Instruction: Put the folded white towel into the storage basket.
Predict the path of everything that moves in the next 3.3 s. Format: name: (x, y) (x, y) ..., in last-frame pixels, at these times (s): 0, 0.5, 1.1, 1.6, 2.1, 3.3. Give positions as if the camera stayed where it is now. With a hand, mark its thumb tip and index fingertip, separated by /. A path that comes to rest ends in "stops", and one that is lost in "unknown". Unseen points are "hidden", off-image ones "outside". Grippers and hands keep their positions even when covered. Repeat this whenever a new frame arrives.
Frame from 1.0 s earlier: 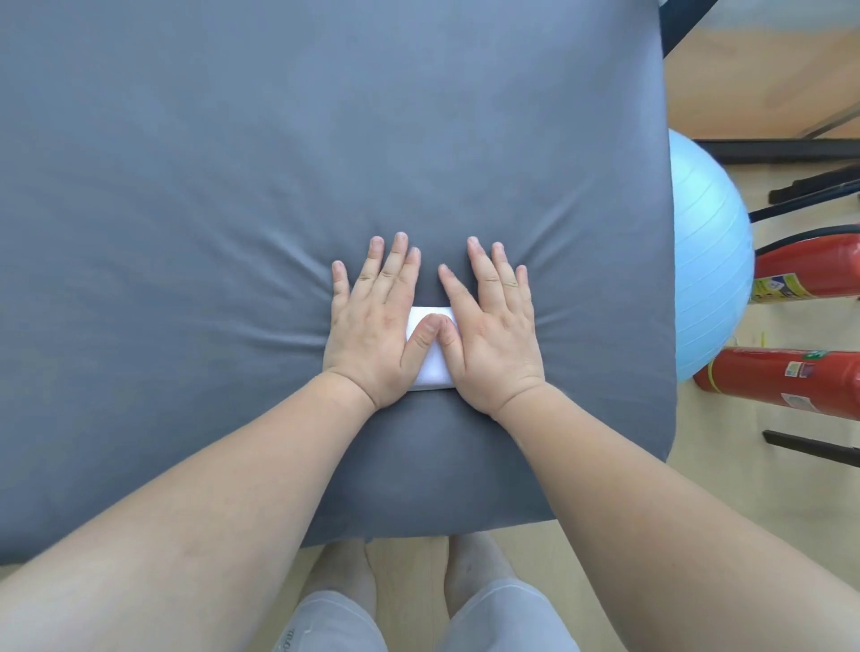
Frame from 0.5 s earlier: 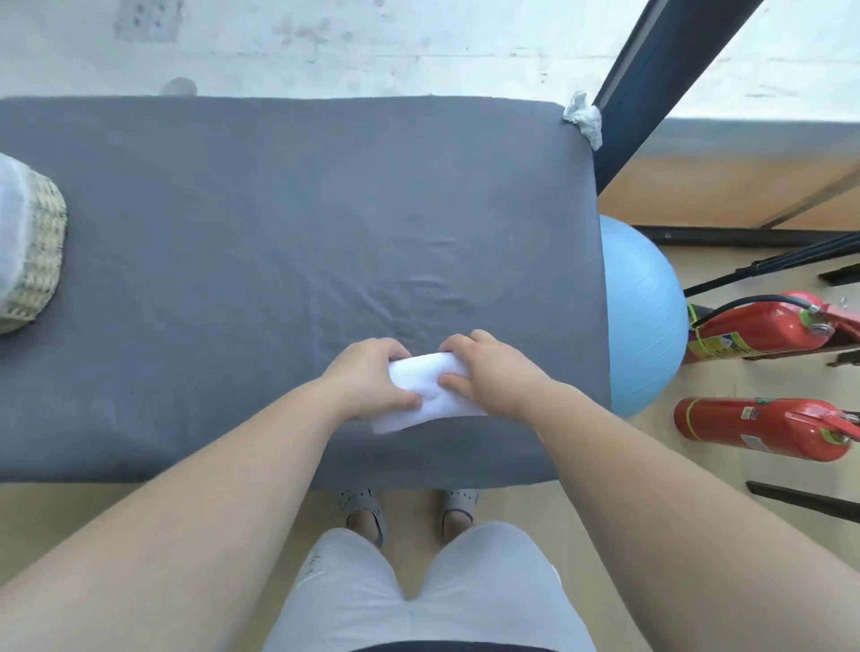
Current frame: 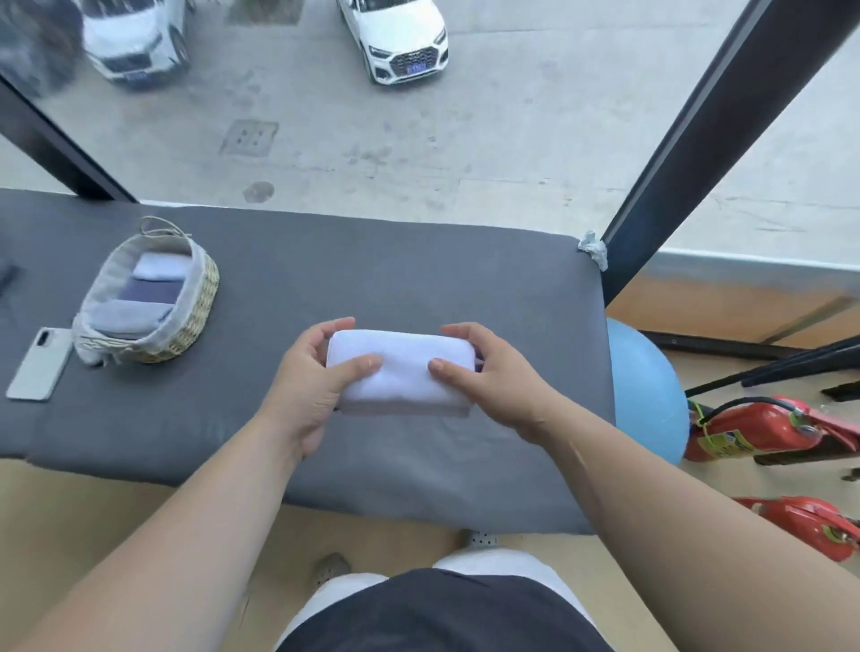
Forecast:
folded white towel: (400, 370) (150, 376) (27, 331) (8, 277) (99, 270) (137, 275)
left hand: (378, 358)/(357, 323) (115, 363)/(123, 353) outside/(11, 317) outside/(4, 278) (83, 267)/(91, 273) (115, 276)/(142, 280)
right hand: (431, 361)/(440, 333) (166, 362)/(190, 328) (39, 326)/(81, 290) (21, 265)/(41, 235) (110, 276)/(102, 269) (120, 281)/(156, 273)

